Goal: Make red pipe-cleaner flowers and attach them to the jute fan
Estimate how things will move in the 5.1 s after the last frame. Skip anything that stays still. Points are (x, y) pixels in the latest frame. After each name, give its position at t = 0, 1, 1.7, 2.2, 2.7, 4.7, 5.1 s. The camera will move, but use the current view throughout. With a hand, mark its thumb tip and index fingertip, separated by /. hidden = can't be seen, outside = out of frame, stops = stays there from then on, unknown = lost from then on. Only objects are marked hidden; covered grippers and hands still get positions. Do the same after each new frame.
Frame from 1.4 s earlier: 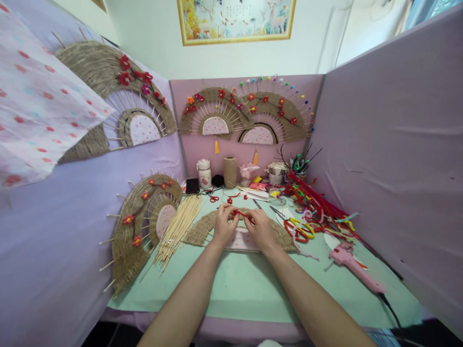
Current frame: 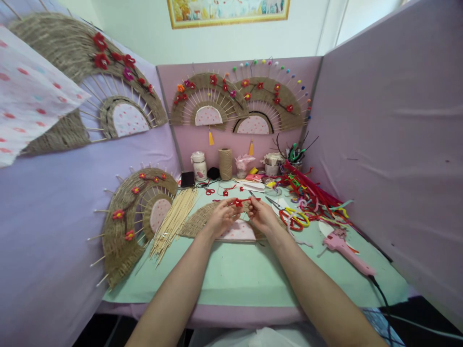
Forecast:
red pipe-cleaner flower: (238, 203) (235, 205) (233, 204) (233, 205) (236, 205) (190, 193) (201, 191)
left hand: (235, 208)/(236, 199) (234, 204)/(235, 202) (231, 203)/(234, 203) (232, 205)/(233, 203) (236, 209)/(238, 205) (187, 197)/(189, 194) (199, 193)/(198, 191)
right hand: (250, 196)/(252, 200) (252, 198)/(255, 195) (245, 204)/(243, 205) (244, 204)/(242, 205) (240, 208)/(237, 207) unknown

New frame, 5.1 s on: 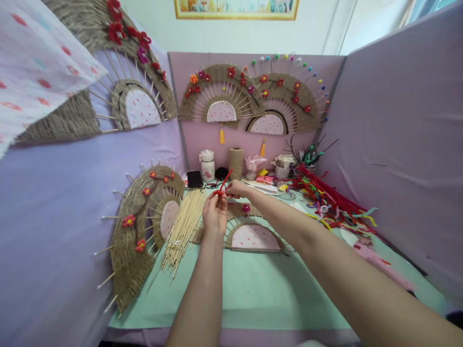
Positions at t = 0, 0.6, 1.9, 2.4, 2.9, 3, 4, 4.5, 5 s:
red pipe-cleaner flower: (220, 193) (238, 199) (246, 203) (243, 206) (245, 208) (244, 209) (235, 201) (231, 199) (237, 203)
small red-handled scissors: hidden (260, 213) (254, 217) (253, 221) (255, 224) (255, 226) (260, 215) (239, 211) (246, 216)
left hand: (218, 196)/(217, 192) (238, 200)/(234, 197) (247, 205)/(242, 202) (247, 207)/(242, 205) (249, 211)/(245, 207) (247, 211)/(243, 207) (236, 201)/(232, 199) (234, 200)/(229, 198) (242, 204)/(237, 202)

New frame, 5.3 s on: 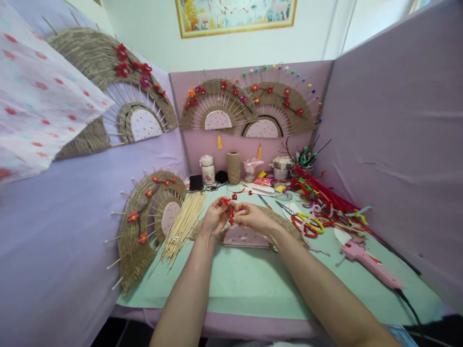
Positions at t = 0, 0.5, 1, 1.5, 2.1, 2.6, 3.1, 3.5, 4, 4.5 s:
red pipe-cleaner flower: (226, 202) (204, 198) (212, 196) (246, 211) (248, 214) (253, 225) (245, 208) (248, 209) (249, 210) (251, 215)
small red-handled scissors: (231, 217) (229, 206) (228, 209) (218, 201) stops
left hand: (227, 202)/(225, 199) (208, 197)/(204, 196) (215, 196)/(212, 196) (246, 210)/(243, 210) (249, 215)/(248, 215) (255, 227)/(253, 225) (247, 210)/(246, 205) (248, 209)/(247, 206) (249, 212)/(249, 209) (251, 216)/(250, 214)
right hand: (233, 218)/(235, 212) (229, 202)/(228, 201) (217, 194)/(216, 196) (253, 210)/(248, 209) (254, 213)/(251, 216) (254, 223)/(257, 229) (252, 213)/(248, 210) (253, 211)/(248, 209) (253, 212)/(249, 211) (255, 214)/(251, 214)

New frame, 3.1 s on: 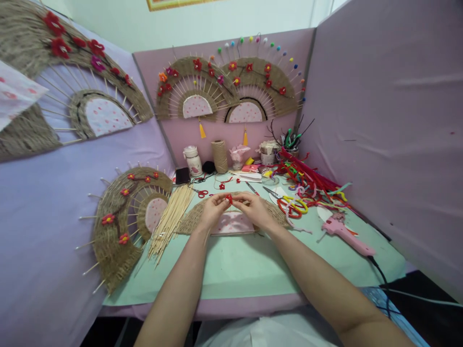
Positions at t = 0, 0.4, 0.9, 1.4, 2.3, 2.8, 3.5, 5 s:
red pipe-cleaner flower: (229, 199) (231, 199) (233, 200) (236, 204) stops
left hand: (230, 200)/(230, 195) (231, 199)/(230, 196) (233, 201)/(233, 199) (235, 206)/(234, 204) (236, 203)/(235, 202) (237, 201)/(234, 200) (237, 205)/(237, 203) (235, 203)/(235, 204)
right hand: (235, 202)/(231, 200) (236, 201)/(231, 199) (237, 201)/(233, 201) (240, 203)/(236, 204) (239, 201)/(237, 204) (238, 199)/(236, 201) (238, 201)/(237, 203) (239, 203)/(241, 208)

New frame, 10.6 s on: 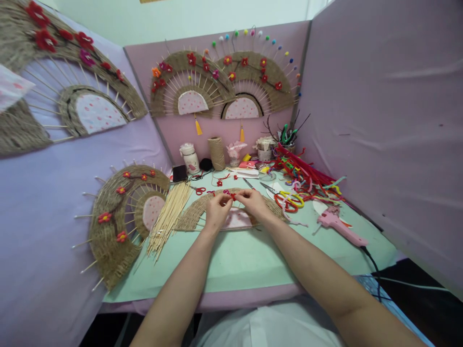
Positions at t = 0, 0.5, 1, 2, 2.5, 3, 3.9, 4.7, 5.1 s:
red pipe-cleaner flower: (233, 197) (234, 198) (234, 198) (233, 197) (233, 196) (231, 200) (227, 198) (225, 198) (210, 193)
left hand: (232, 200)/(233, 199) (233, 202)/(234, 199) (233, 201)/(234, 201) (232, 201)/(233, 200) (231, 198)/(232, 198) (227, 196)/(229, 196) (228, 199)/(226, 195) (226, 198)/(222, 193) (213, 196)/(208, 190)

